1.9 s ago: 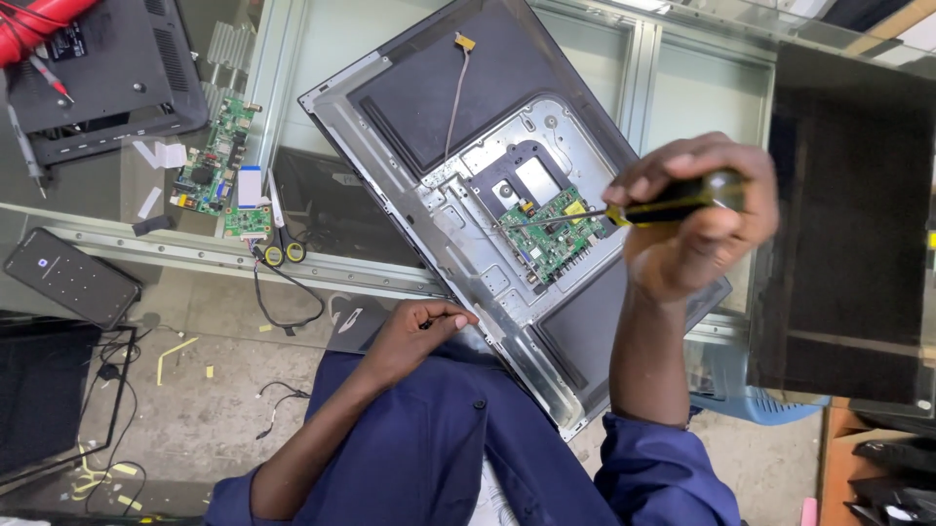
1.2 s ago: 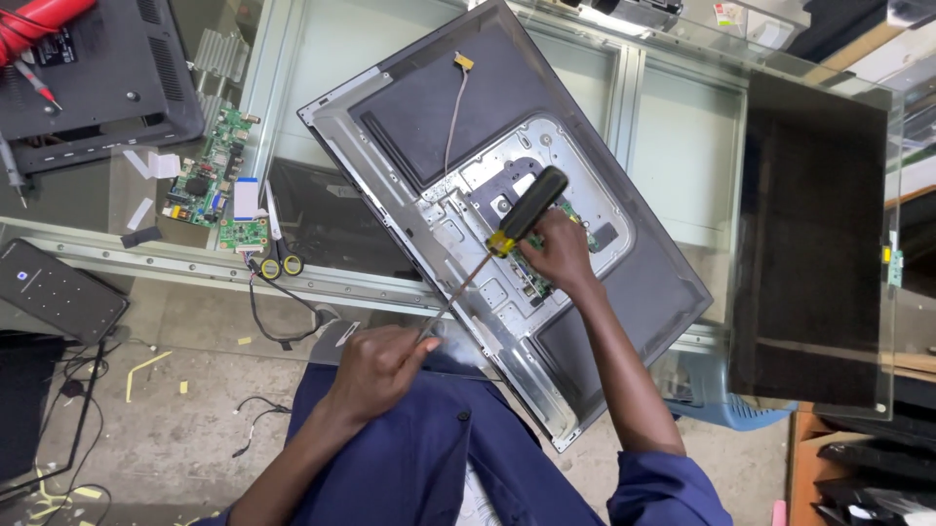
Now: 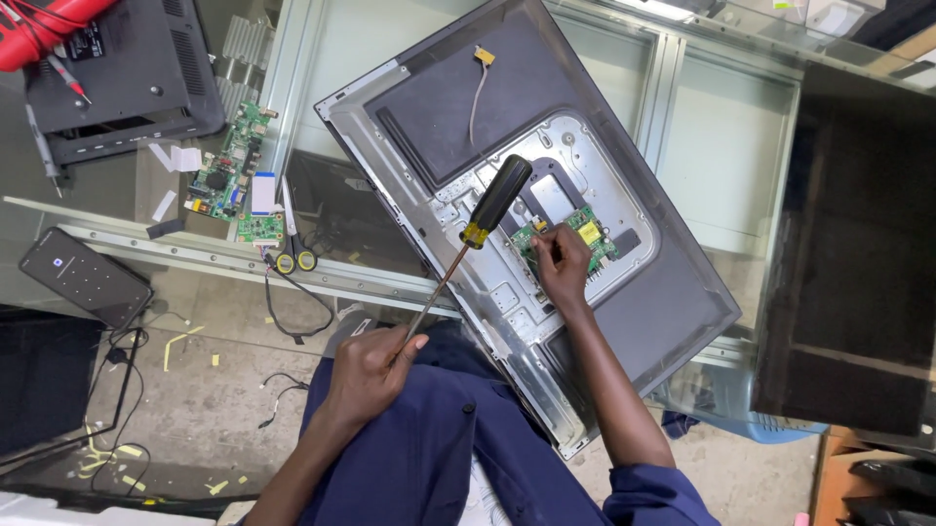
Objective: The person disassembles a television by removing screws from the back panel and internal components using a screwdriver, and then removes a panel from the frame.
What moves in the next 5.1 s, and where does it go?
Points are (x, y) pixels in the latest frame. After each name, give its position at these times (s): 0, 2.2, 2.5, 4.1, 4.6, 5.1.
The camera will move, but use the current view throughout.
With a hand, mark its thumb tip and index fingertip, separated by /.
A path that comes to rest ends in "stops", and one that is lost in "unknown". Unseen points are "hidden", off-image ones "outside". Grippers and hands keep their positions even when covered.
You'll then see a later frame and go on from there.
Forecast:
screwdriver with black and yellow handle: (465, 251) outside outside outside stops
grey cable with yellow connector: (474, 114) hidden outside hidden hidden hidden
left hand: (422, 335)/(394, 365) outside outside unknown

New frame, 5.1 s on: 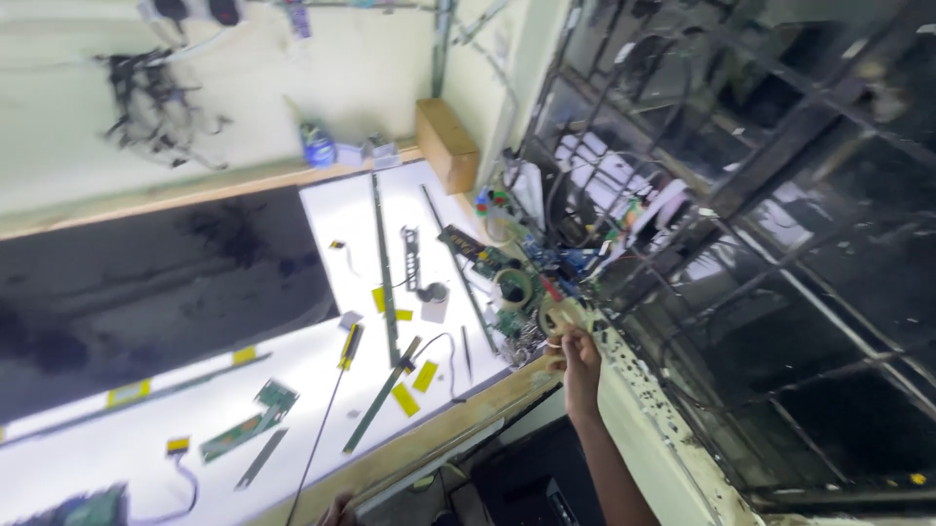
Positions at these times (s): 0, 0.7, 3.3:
left hand: (342, 492)/(356, 462) (329, 491)/(344, 448) outside
right hand: (566, 337)/(561, 330) (372, 459)/(336, 463) outside

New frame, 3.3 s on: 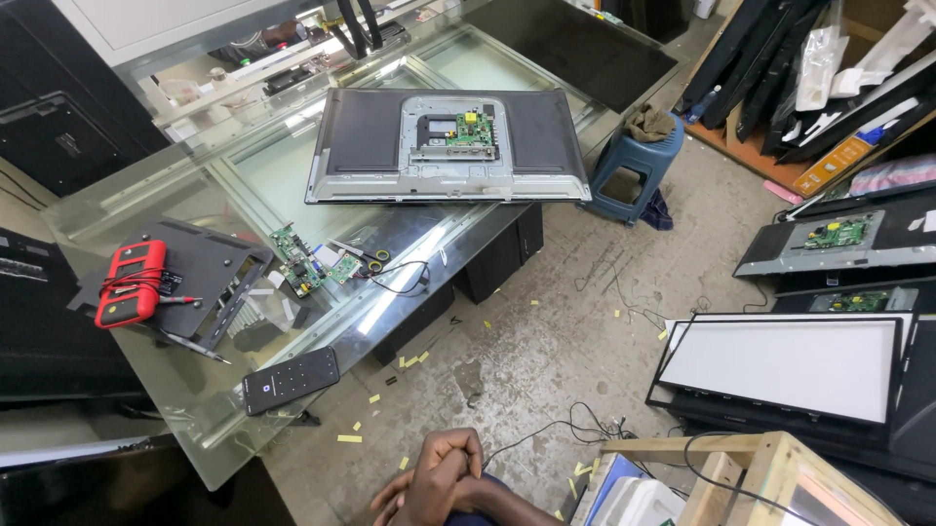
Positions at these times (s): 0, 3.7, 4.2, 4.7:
dark grey television with exposed green board: (446, 146) (510, 48) (521, 143) (509, 328)
left hand: (470, 451)/(476, 475) (423, 223)/(432, 215) (536, 352)/(534, 338) (551, 385)/(554, 376)

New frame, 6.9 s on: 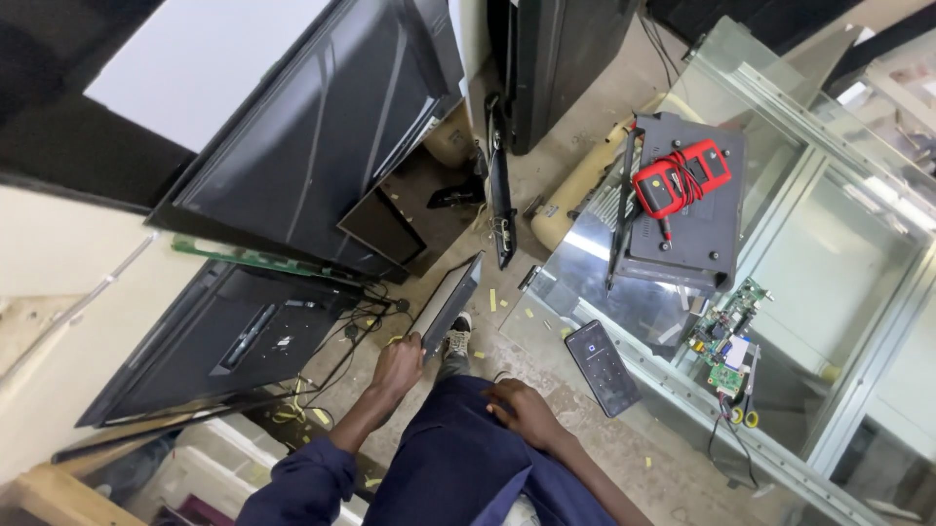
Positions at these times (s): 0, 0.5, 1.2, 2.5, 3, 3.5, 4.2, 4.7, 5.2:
dark grey television with exposed green board: (439, 311) (442, 260) (415, 238) hidden hidden hidden hidden hidden hidden
left hand: (421, 349)/(417, 347) (425, 275)/(420, 272) (373, 224)/(364, 218) (759, 432)/(768, 436) outside outside outside unknown
right hand: (487, 404)/(483, 396) (502, 392)/(497, 382) (512, 396)/(506, 385) (670, 427)/(688, 401) unknown

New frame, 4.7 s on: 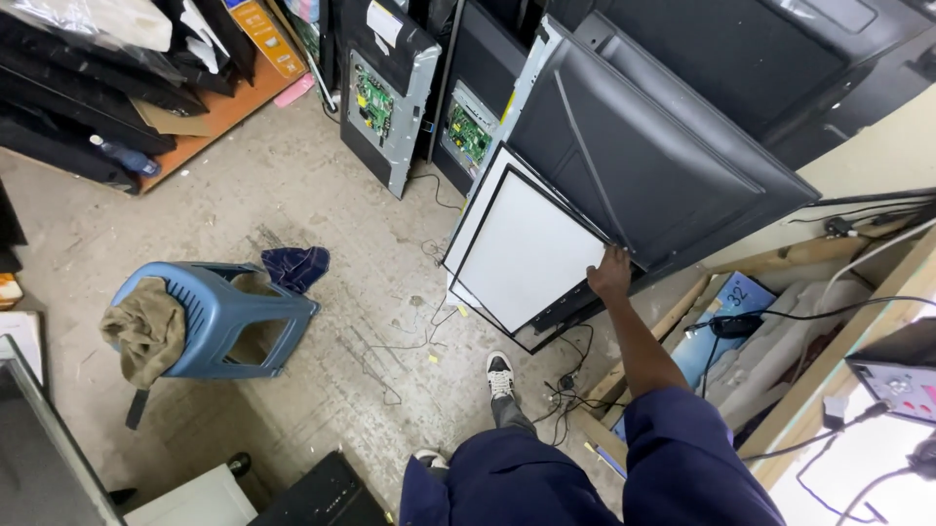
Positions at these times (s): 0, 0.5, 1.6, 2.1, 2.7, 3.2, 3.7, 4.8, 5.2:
thin black bezel frame: (531, 257) (523, 284) (525, 267) (524, 246) (524, 244) (522, 247) (480, 300) (413, 460) (388, 495)
white backlight panel with dark back: (526, 243) (526, 243) (526, 243) (526, 243) (526, 243) (526, 243) (526, 243) (518, 236) (498, 256)
right hand: (592, 265)/(609, 246) (559, 280)/(568, 286) (563, 269)/(579, 288) (568, 257)/(583, 244) (604, 260)/(595, 239) (580, 267)/(578, 251) (526, 325)/(535, 337) (564, 232)/(581, 212) (522, 242)/(539, 246)

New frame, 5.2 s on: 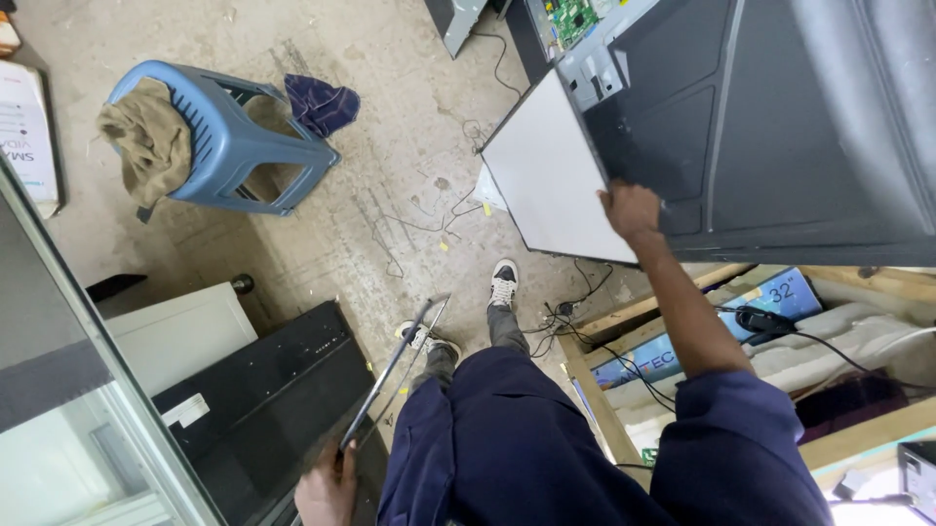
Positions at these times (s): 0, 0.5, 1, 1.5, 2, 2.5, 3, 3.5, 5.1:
thin black bezel frame: (383, 394) (362, 405) (347, 343) (396, 182) (513, 117) (595, 158) (642, 148) (630, 193) hidden
white backlight panel with dark back: (556, 178) (469, 211) (519, 245) (541, 287) (531, 333) (481, 385) (469, 414) (504, 484) outside
left hand: (352, 447)/(341, 444) (332, 443)/(322, 463) (303, 361)/(301, 365) (402, 185)/(397, 182) (523, 115)/(526, 122) (607, 154)/(608, 151) (627, 150)/(671, 127) (546, 310)/(547, 306) outside
right hand: (598, 190)/(615, 201) (474, 267)/(470, 281) (534, 270)/(540, 285) (532, 323)/(551, 338) (524, 397)/(531, 408) (465, 424)/(456, 443) (455, 454)/(449, 477) (504, 525)/outside outside

